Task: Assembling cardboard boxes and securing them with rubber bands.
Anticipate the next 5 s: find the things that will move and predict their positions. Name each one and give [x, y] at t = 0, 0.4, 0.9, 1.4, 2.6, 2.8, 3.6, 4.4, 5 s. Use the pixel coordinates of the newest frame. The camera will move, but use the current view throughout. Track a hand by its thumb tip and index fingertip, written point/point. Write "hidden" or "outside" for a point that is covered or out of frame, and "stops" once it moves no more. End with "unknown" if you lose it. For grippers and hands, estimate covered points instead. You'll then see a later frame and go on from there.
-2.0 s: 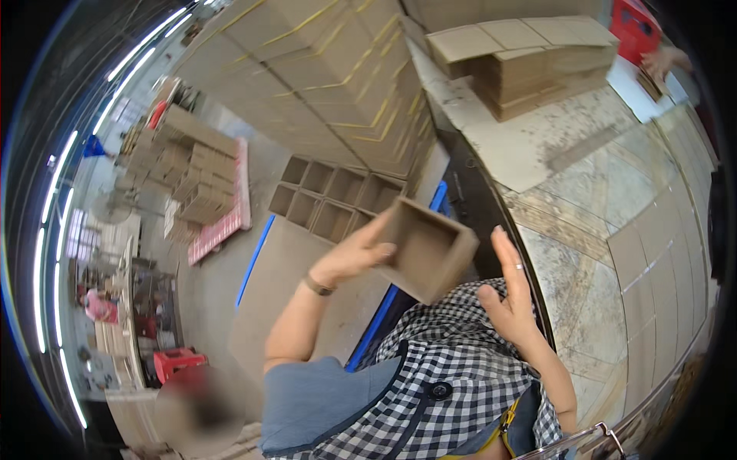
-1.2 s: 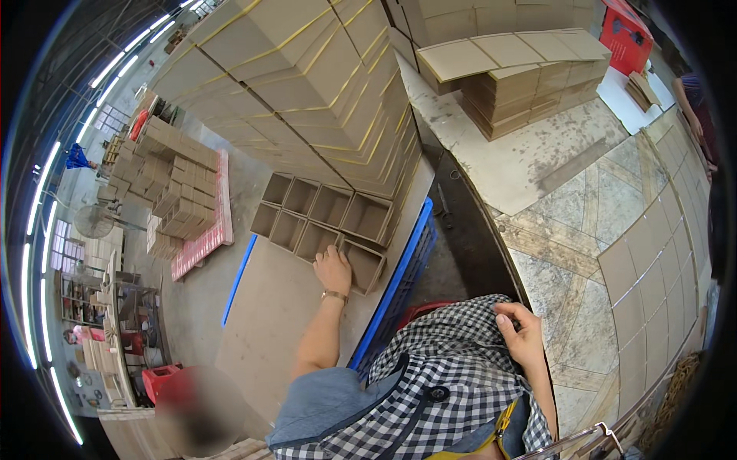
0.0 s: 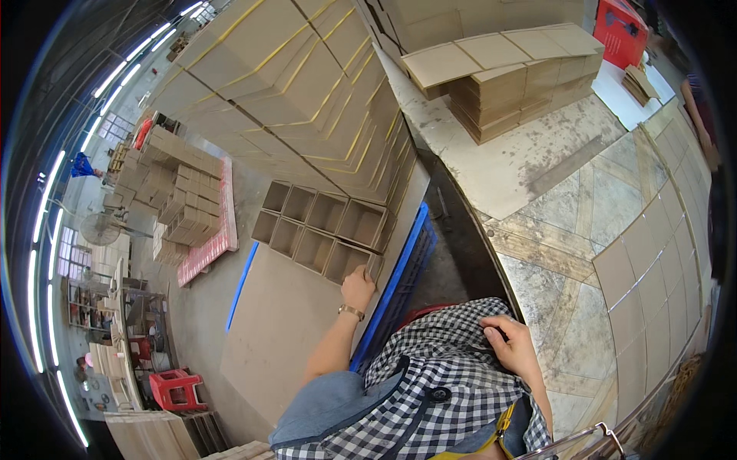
open cardboard box: [351, 264] [357, 284] [355, 276] [352, 269] [360, 266] stops
creased cardboard strip (box walls): [625, 321] [625, 321] [625, 321] [625, 321] [625, 321] [625, 321] [644, 338] [576, 347] [559, 348]
square cardboard base panel: hidden hidden hidden hidden hidden hidden [625, 452] [628, 421] [609, 324]
left hand: [367, 275]/[362, 269] [343, 313]/[350, 307] [332, 298]/[341, 293] [368, 286]/[362, 282] [462, 195]/[469, 178] [554, 101]/[566, 88] [614, 284]/[609, 273] [537, 276]/[542, 275] [512, 301]/[520, 296]
right hand: [487, 331]/[485, 321] [486, 322]/[482, 316] [486, 324]/[483, 316] [485, 327]/[483, 319] [553, 348]/[548, 340] [598, 379]/[595, 372] unknown

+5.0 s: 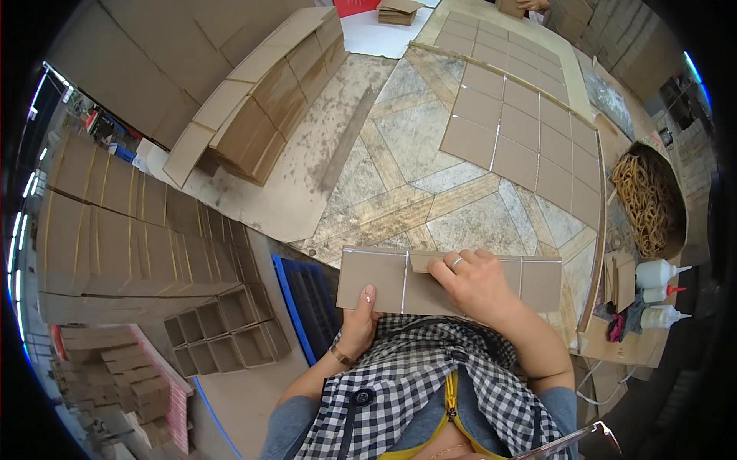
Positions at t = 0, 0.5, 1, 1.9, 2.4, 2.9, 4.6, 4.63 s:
creased cardboard strip (box walls): [449, 284] [447, 286] [450, 290] [494, 300] [549, 286] [538, 280] [512, 267] [512, 267]
square cardboard base panel: [431, 262] [421, 255] [422, 255] [489, 257] [554, 254] hidden hidden hidden
left hand: [370, 287]/[377, 276] [370, 288]/[375, 277] [402, 299]/[397, 275] [417, 291]/[453, 238] [497, 296]/[523, 240] [499, 298]/[503, 234] [442, 214]/[460, 182] [439, 217]/[455, 184]
right hand: [445, 280]/[439, 268] [446, 271]/[440, 260] [445, 272]/[445, 265] [499, 363]/[496, 362] [551, 323]/[578, 305] [496, 334]/[522, 292] [549, 249]/[557, 242] [551, 250]/[560, 242]

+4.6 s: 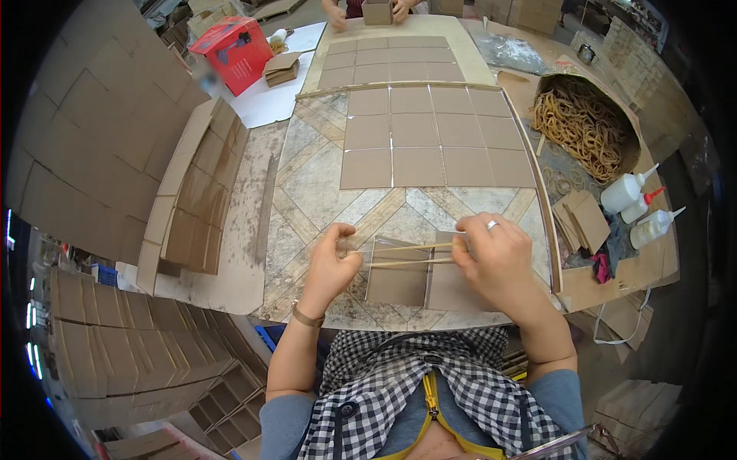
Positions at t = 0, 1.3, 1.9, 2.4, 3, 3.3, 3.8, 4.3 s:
creased cardboard strip (box walls): [420, 274] [461, 251] [457, 263] [445, 256] [432, 268] [441, 271] stops
square cardboard base panel: hidden [461, 251] [457, 263] [442, 259] [433, 275] [443, 278] [436, 269] [436, 269]
tan rubber band: [403, 254] [459, 251] hidden hidden hidden hidden hidden hidden
tan rubber band: hidden hidden hidden hidden [553, 186] [539, 177] [439, 285] [442, 299]
left hand: [353, 252]/[356, 217] [416, 243]/[425, 195] [419, 279]/[421, 223] [398, 270]/[394, 254] [396, 274]/[404, 254] [410, 280]/[410, 245] [401, 286]/[404, 269] [392, 293]/[401, 228]
right hand: [462, 238]/[465, 228] [502, 247]/[498, 215] [488, 283]/[491, 270] [480, 232]/[470, 246] [560, 187]/[557, 182] [546, 177]/[545, 171] [481, 278]/[485, 266] [494, 292]/[493, 237]

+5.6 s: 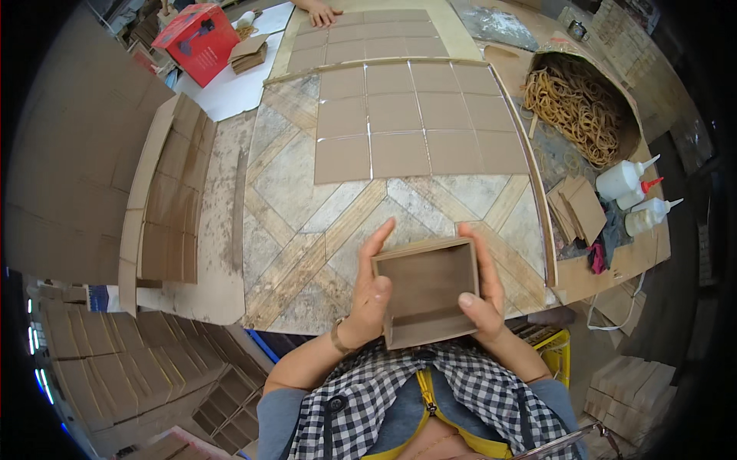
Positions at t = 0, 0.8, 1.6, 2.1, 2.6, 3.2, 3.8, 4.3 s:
creased cardboard strip (box walls): [428, 292] [449, 297] [354, 275] outside outside outside stops
tan rubber band: hidden [484, 276] [361, 254] hidden hidden hidden hidden hidden
tan rubber band: hidden [423, 320] [344, 307] hidden hidden hidden hidden hidden
left hand: [385, 276]/[385, 225] [347, 345]/[364, 270] [306, 350]/[283, 339] [252, 452]/[218, 454] outside [270, 451]/[264, 449] [238, 443]/[235, 447] [316, 223]/[312, 204]
right hand: [464, 292]/[466, 229] [485, 259]/[439, 216] [384, 251]/[350, 220] [283, 449]/[243, 442] [308, 365]/[306, 364] [321, 354]/[323, 351] [344, 359]/[342, 357] [548, 230]/[566, 208]

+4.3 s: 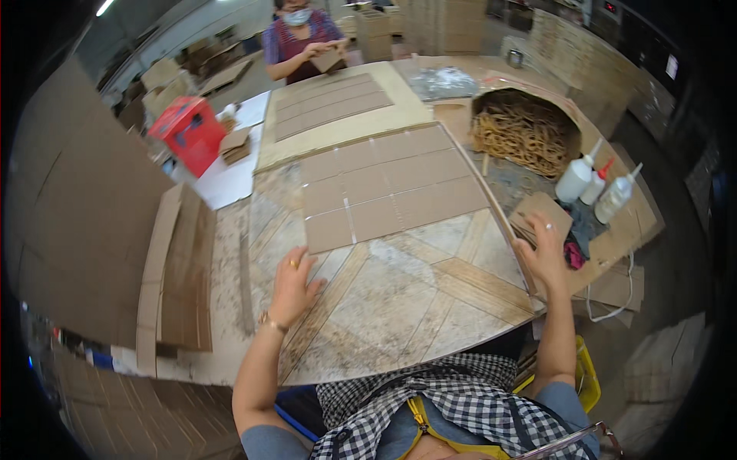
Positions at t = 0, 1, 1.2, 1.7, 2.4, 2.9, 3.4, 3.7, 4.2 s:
creased cardboard strip (box walls): [398, 213] [398, 214] [372, 272] [377, 345] [373, 349] [364, 350] [389, 342] [452, 323] [435, 299]
square cardboard base panel: [541, 216] [485, 274] [472, 292] [313, 345] [321, 347] [313, 339] [344, 323] [396, 303] [420, 270]
left hand: [319, 281]/[313, 266] [307, 235]/[318, 229] [282, 305]/[289, 295] [304, 386]/[308, 377] [329, 385]/[304, 371] [328, 378]/[287, 342] [330, 375]/[327, 331] [366, 344]/[372, 300] [401, 312]/[392, 267]
right hand: [517, 246]/[527, 222] [507, 268]/[499, 263] [497, 299]/[488, 292] [348, 345]/[330, 338] [353, 348]/[340, 342] [343, 336]/[333, 327] [465, 368]/[473, 379] [494, 334]/[494, 325] [434, 342]/[445, 287]

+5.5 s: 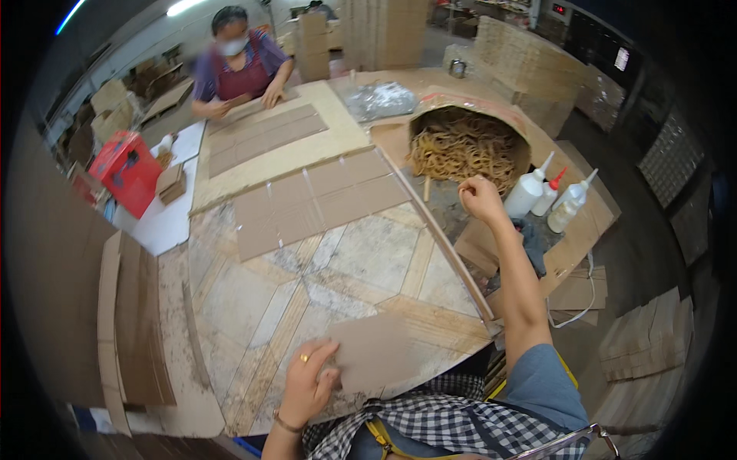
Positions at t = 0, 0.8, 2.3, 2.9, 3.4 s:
creased cardboard strip (box walls): [371, 351] [378, 350] [364, 350] [345, 322] [331, 325]
tan rubber band: [464, 190] [374, 325] [362, 306] hidden hidden
tan rubber band: hidden hidden hidden [484, 211] [338, 343]
left hand: [338, 368]/[333, 345] [324, 328]/[322, 332] [316, 342]/[311, 324] [345, 373]/[335, 358] [352, 366]/[330, 334]
right hand: [463, 194]/[461, 188] [428, 298]/[428, 289] [391, 314]/[395, 327] [483, 209]/[494, 206] [351, 339]/[345, 334]

